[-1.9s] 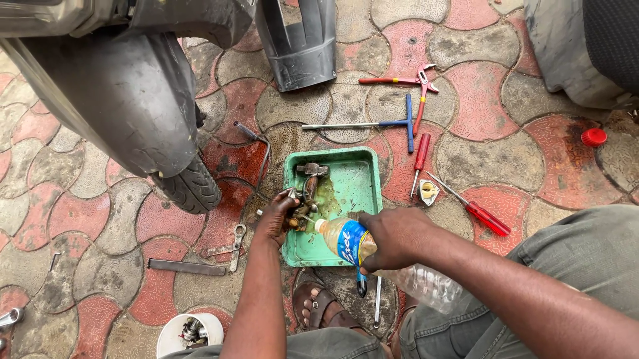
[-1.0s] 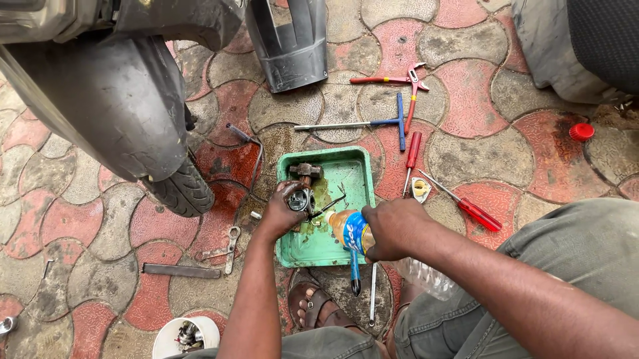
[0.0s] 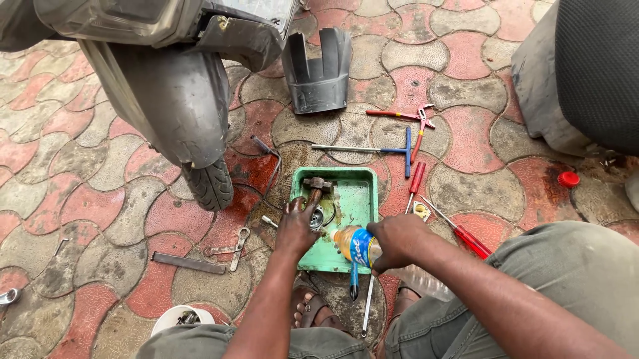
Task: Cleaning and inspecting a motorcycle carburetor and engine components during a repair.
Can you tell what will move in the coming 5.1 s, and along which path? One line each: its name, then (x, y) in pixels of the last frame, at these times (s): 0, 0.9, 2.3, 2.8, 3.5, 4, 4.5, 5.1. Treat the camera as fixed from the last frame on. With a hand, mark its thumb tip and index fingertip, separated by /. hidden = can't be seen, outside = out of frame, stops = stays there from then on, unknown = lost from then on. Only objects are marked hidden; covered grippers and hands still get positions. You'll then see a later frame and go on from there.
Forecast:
metal carburetor: (313, 217) (302, 235) (304, 229) (314, 230) (302, 214) (306, 237) (312, 227) (331, 241)
plastic bottle with blue label: (387, 259) (385, 210) (379, 249) stops
paintbrush with blue handle: (354, 272) (354, 272) (342, 200) (334, 200) (359, 186) (369, 182) (324, 209) (329, 197)
left hand: (320, 235)/(315, 197) (296, 219)/(284, 231) (294, 212)/(295, 225) (305, 214)/(296, 229) (283, 196)/(314, 209) (290, 212)/(309, 223) (302, 211)/(309, 217) (325, 220)/(335, 232)
right hand: (377, 274)/(380, 234) (401, 216)/(385, 193) (352, 202)/(341, 189) (340, 207)/(335, 195) (363, 184)/(367, 174) (357, 184)/(361, 174) (321, 219)/(315, 203) (323, 208)/(329, 206)

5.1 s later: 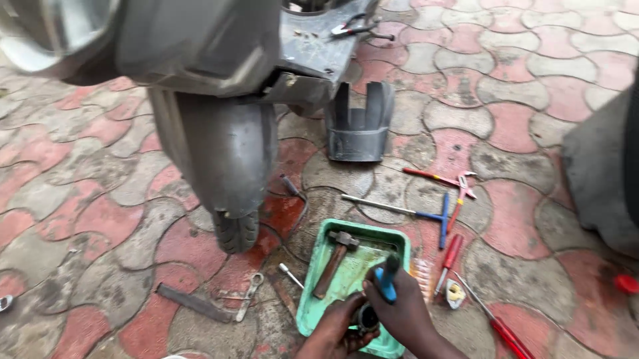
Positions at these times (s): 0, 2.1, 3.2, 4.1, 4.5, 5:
metal carburetor: (365, 318) (342, 302) (335, 300) (330, 300) (340, 299) (326, 302)
paintbrush with blue handle: (384, 284) (381, 296) (366, 310) (365, 300) (374, 298) (361, 297)
left hand: (361, 292)/(371, 308) (339, 306)/(338, 296) (325, 279)/(339, 293) (321, 282)/(318, 295) (326, 284)/(328, 299) (318, 282)/(335, 294)
right hand: (366, 285)/(372, 282) (353, 296)/(353, 282) (357, 311)/(349, 288) (359, 301)/(351, 283) (358, 294)/(352, 276) (362, 308)/(348, 279)

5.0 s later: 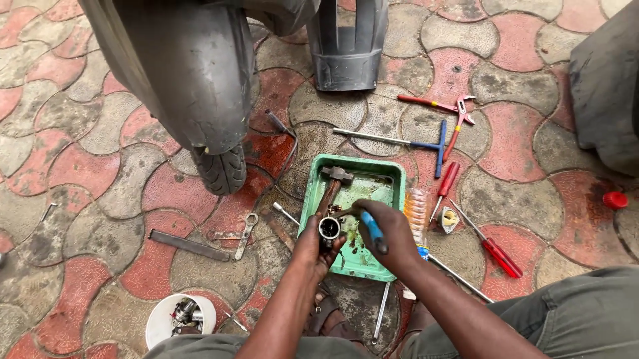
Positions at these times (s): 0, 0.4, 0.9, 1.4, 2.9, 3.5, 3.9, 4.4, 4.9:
metal carburetor: (329, 229) (331, 222) (322, 222) (322, 221) (325, 216) (323, 214) (332, 219) (322, 209) (340, 218)
paintbrush with blue handle: (368, 223) (394, 209) (367, 218) (361, 231) (379, 214) (422, 188) (380, 191) (424, 169) (414, 193)
left hand: (321, 210)/(338, 222) (331, 214)/(309, 218) (342, 218)/(311, 206) (333, 220)/(305, 214) (309, 203)/(333, 210) (307, 200)/(326, 208) (316, 201)/(329, 212) (305, 190)/(332, 208) (326, 198)/(344, 216)
right hand: (368, 234)/(354, 206) (371, 202)/(368, 191) (359, 221)/(354, 206) (358, 223)/(350, 209) (362, 204)/(358, 191) (396, 193)/(399, 180) (386, 195)/(374, 180) (395, 174)/(403, 166) (373, 203)/(370, 186)

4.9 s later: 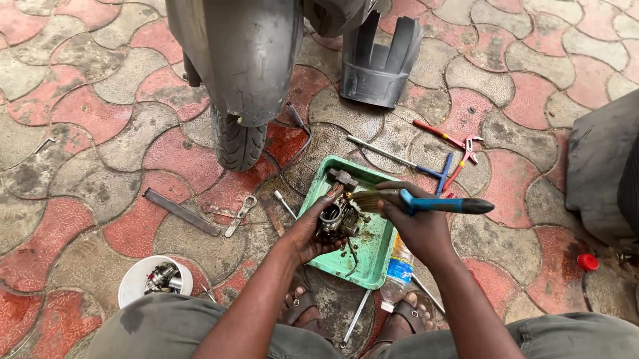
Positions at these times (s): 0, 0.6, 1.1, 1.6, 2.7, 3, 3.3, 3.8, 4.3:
metal carburetor: (337, 216) (328, 224) (329, 226) (332, 219) (327, 220) (326, 217) (331, 217) (332, 221) (329, 210)
paintbrush with blue handle: (417, 203) (385, 222) (374, 220) (361, 228) (376, 213) (375, 212) (386, 212) (363, 221) (408, 199)
left hand: (330, 194)/(340, 215) (325, 196)/(336, 227) (325, 197)/(336, 227) (328, 194)/(338, 220) (323, 194)/(329, 219) (321, 193)/(335, 219) (321, 192)/(345, 222) (330, 195)/(340, 221) (316, 190)/(337, 216)
right hand: (377, 206)/(377, 189) (358, 221)/(349, 213) (361, 215)/(355, 207) (351, 220)/(344, 209) (358, 209)/(352, 202) (361, 205)/(357, 196) (365, 199)/(364, 190) (352, 219)/(349, 212) (369, 198)/(370, 185)

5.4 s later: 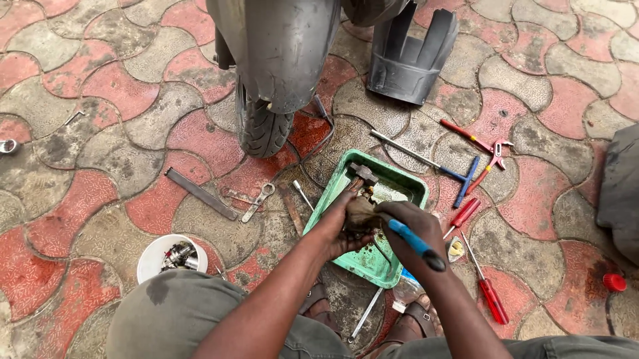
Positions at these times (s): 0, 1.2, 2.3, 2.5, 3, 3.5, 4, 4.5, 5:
metal carburetor: (359, 214) (350, 205) (351, 200) (357, 195) (348, 203) (352, 200) (352, 207) (345, 210) (355, 195)
paintbrush with blue handle: (397, 228) (408, 223) (395, 223) (376, 227) (388, 222) (369, 236) (376, 251) (403, 221) (407, 206)
left hand: (355, 190)/(369, 215) (325, 188)/(363, 200) (327, 184)/(357, 200) (334, 186)/(365, 199) (323, 188)/(355, 199) (335, 185)/(365, 201) (331, 191)/(362, 201) (323, 188)/(352, 199) (356, 188)/(352, 203)
right hand: (382, 219)/(380, 208) (388, 208)/(388, 198) (384, 219)/(382, 206) (370, 218)/(368, 201) (374, 220)/(370, 204) (369, 229)/(361, 209) (371, 231)/(364, 211) (382, 219)/(383, 208) (406, 211)/(404, 192)

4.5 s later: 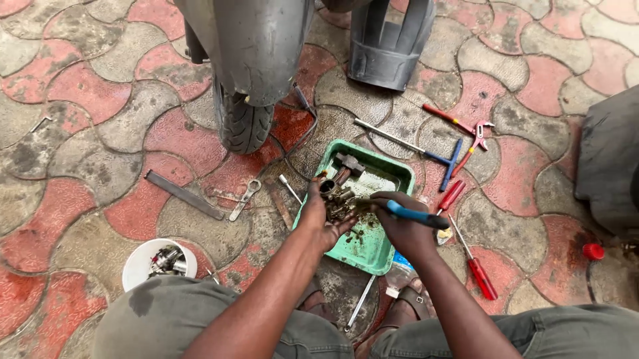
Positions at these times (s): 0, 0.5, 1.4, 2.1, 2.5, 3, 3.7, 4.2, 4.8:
metal carburetor: (336, 199) (346, 184) (351, 189) (353, 199) (358, 197) (355, 200) (346, 198) stops
paintbrush with blue handle: (395, 208) (399, 193) (469, 171) (409, 222) (382, 222) (405, 211) (407, 215) (390, 216) (377, 234)
left hand: (314, 179)/(344, 189) (347, 177)/(344, 193) (342, 169)/(352, 180) (338, 177)/(357, 182) (346, 177)/(360, 186) (338, 178)/(352, 182) (326, 182)/(351, 181) (332, 175)/(364, 179) (337, 183)/(365, 191)
right hand: (375, 207)/(375, 196) (398, 199)/(396, 180) (452, 163)/(451, 156) (380, 220)/(381, 202) (366, 220)/(364, 204) (385, 209)/(383, 198) (379, 204)/(379, 194) (383, 211)/(378, 196) (372, 216)/(362, 199)

